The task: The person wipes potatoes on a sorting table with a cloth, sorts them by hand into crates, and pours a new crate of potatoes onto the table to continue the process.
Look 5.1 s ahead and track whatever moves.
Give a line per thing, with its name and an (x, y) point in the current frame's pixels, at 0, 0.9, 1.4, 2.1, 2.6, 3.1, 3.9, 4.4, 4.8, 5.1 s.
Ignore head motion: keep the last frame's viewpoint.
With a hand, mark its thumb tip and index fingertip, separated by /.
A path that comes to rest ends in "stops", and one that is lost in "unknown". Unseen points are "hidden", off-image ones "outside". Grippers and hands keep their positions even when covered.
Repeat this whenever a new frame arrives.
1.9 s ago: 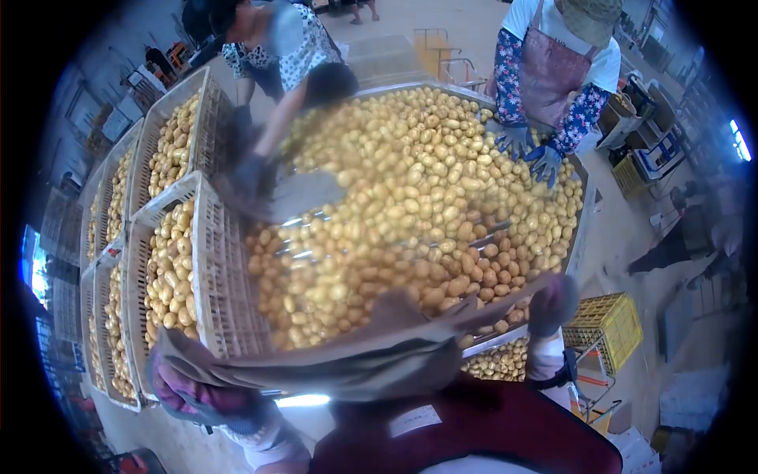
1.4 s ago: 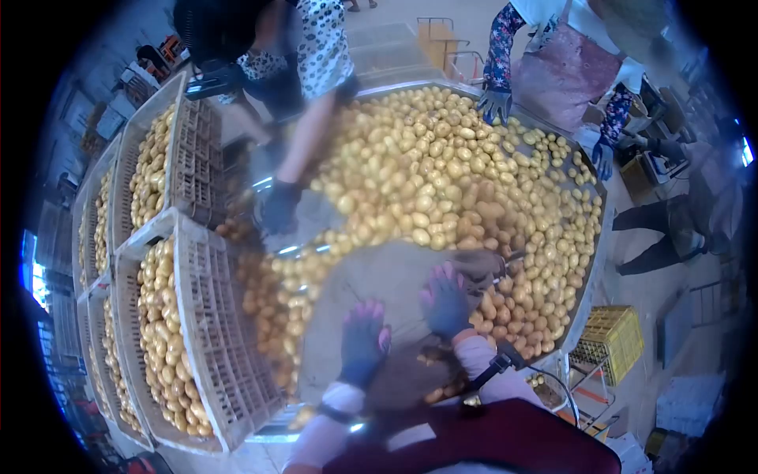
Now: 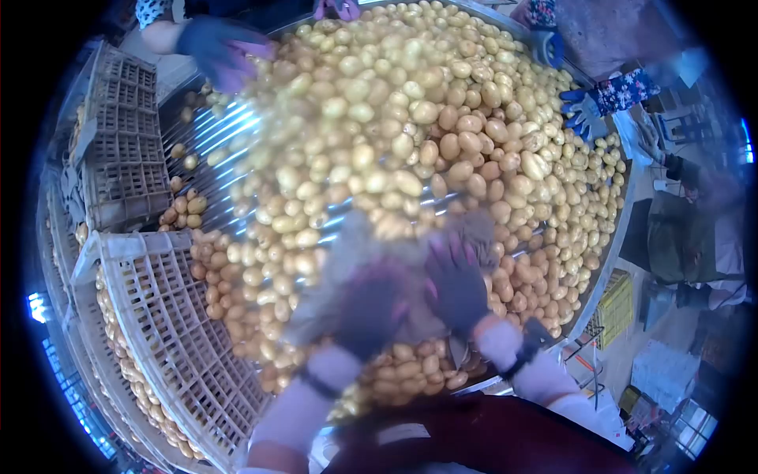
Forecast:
grey-brown wiping cloth: (397, 273) (414, 235) (411, 270) (426, 333) (442, 268) (395, 303) (378, 268) (392, 203) (386, 234) (396, 179)
left hand: (402, 304)/(398, 267) (405, 222)/(404, 187) (398, 252)/(396, 217) (369, 350)/(370, 341) (424, 292)/(414, 265) (313, 332)/(302, 316) (388, 297)/(390, 269) (381, 181)/(360, 146) (375, 237)/(373, 200) (382, 179)/(377, 139)
right hand: (429, 282)/(427, 250) (423, 196)/(426, 175) (415, 224)/(409, 195) (477, 296)/(481, 283) (490, 187)/(493, 169) (434, 242)/(436, 223) (423, 265)/(412, 240) (443, 128)/(475, 106) (409, 212)/(404, 181) (422, 142)/(429, 107)

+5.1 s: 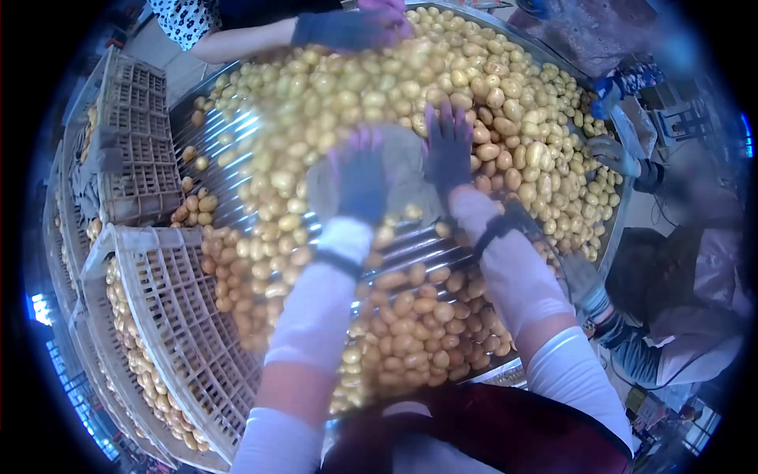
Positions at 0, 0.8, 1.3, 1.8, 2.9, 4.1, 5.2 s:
grey-brown wiping cloth: (397, 175) (381, 239) (423, 359) (436, 328) (432, 192) (356, 154) (355, 139)
left hand: (384, 176)/(379, 139) (328, 259)/(311, 239) (231, 412)/(219, 381) (414, 360)/(409, 335) (424, 211)/(411, 174) (327, 193)/(302, 169) (364, 211)/(348, 180)
right hand: (421, 141)/(427, 107) (447, 248)/(449, 234) (604, 324)/(604, 313) (458, 348)/(462, 320) (446, 160)/(465, 127) (382, 125)/(392, 93) (413, 175)/(410, 148)

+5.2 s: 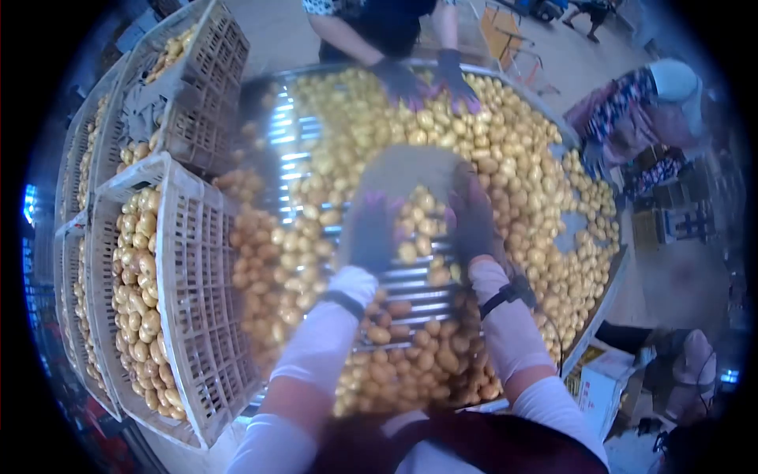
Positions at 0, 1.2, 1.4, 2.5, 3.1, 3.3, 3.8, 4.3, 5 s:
grey-brown wiping cloth: (415, 175) (313, 330) (335, 328) (346, 308) (425, 302) (454, 253) (447, 257) (432, 317) (433, 380)
left hand: (403, 238)/(400, 208) (304, 396)/(278, 379) (370, 377)/(360, 349) (356, 342)/(359, 330) (421, 332)/(426, 309) (456, 263)/(461, 239) (432, 300)/(436, 282) (406, 340)/(413, 332) (407, 400)/(410, 373)
right hand: (451, 220)/(456, 197) (304, 393)/(289, 385) (363, 369)/(355, 350) (377, 315)/(366, 303) (439, 339)/(441, 318) (462, 274)/(466, 251) (441, 282)/(441, 273) (436, 350)/(436, 345) (465, 395)/(465, 384)

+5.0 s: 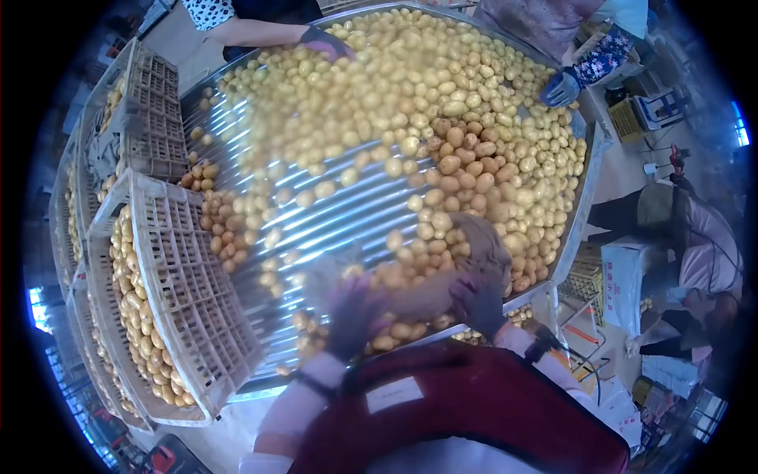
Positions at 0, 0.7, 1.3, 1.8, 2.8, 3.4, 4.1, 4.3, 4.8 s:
grey-brown wiping cloth: (412, 294) (372, 315) (398, 218) (389, 375) outside outside (352, 439) (347, 416) (357, 458)
left hand: (390, 321)/(383, 290) (322, 333)/(320, 311) (307, 253)/(282, 212) (168, 318)/(136, 256) outside outside (371, 467)/(373, 464) stops
right hand: (456, 305)/(451, 292) (434, 320)/(428, 310) (534, 181)/(528, 171) (648, 332)/(639, 267) outside outside (344, 441)/(346, 440) (334, 419)/(334, 417) (346, 461)/(346, 460)

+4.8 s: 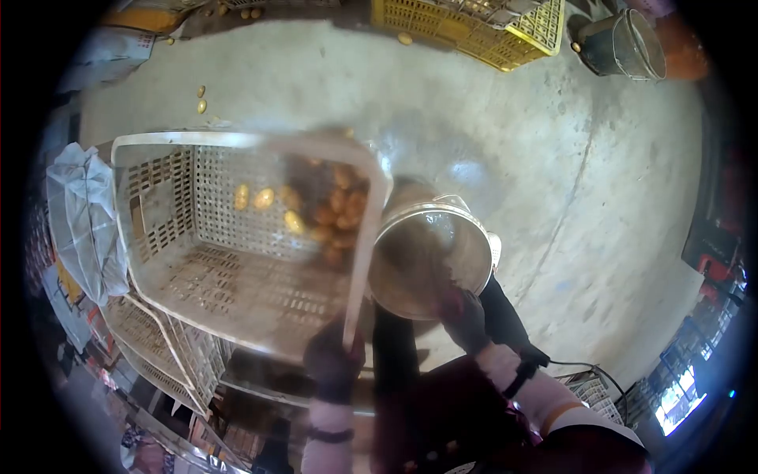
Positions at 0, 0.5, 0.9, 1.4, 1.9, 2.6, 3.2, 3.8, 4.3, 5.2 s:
grey-brown wiping cloth: (424, 263) (418, 253) (417, 252) (418, 260) (405, 249) (467, 452) (467, 328) (487, 356) (454, 319) (482, 391)
left hand: (355, 331)/(342, 314) (350, 330)/(343, 320) (352, 329)/(341, 315) (353, 328)/(341, 310) (354, 330)/(341, 328) (432, 365)/(416, 336) (458, 338)/(453, 313) (485, 399)/(484, 380) (422, 300)/(417, 282) (428, 374)/(441, 343)
right hand: (438, 304)/(444, 290) (411, 247)/(415, 247) (429, 278)/(428, 277) (425, 288)/(431, 275) (421, 274)/(417, 268) outside (521, 333)/(515, 315) (483, 310)/(460, 306) (480, 313)/(468, 306) (481, 411)/(471, 379)

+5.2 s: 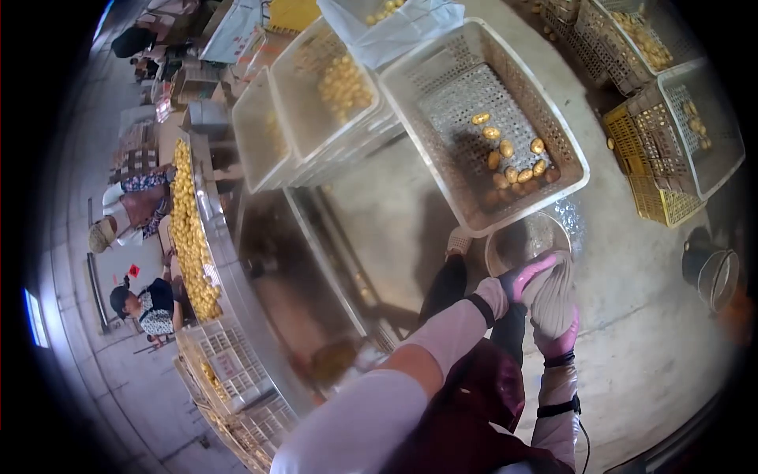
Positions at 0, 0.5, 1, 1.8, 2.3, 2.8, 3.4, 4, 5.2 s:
grey-brown wiping cloth: (552, 296) (544, 287) (546, 292) (544, 275) (557, 324) (540, 335) (543, 281) (570, 326) (544, 357)
left hand: (549, 258)/(560, 253) (543, 255)/(548, 248) (535, 262)/(549, 261) (558, 266)/(551, 246) (559, 267)/(586, 269) (565, 289)/(574, 282) (562, 269)/(558, 257) (580, 255)/(592, 267) (584, 352)/(591, 336)
right hand: (540, 311)/(545, 293) (547, 300)/(561, 278) (568, 295)/(564, 278) (531, 303)/(534, 296) (568, 337)/(551, 322) (543, 347)/(546, 323) (526, 297)/(556, 283) (575, 365)/(548, 362) (516, 383)/(540, 346)

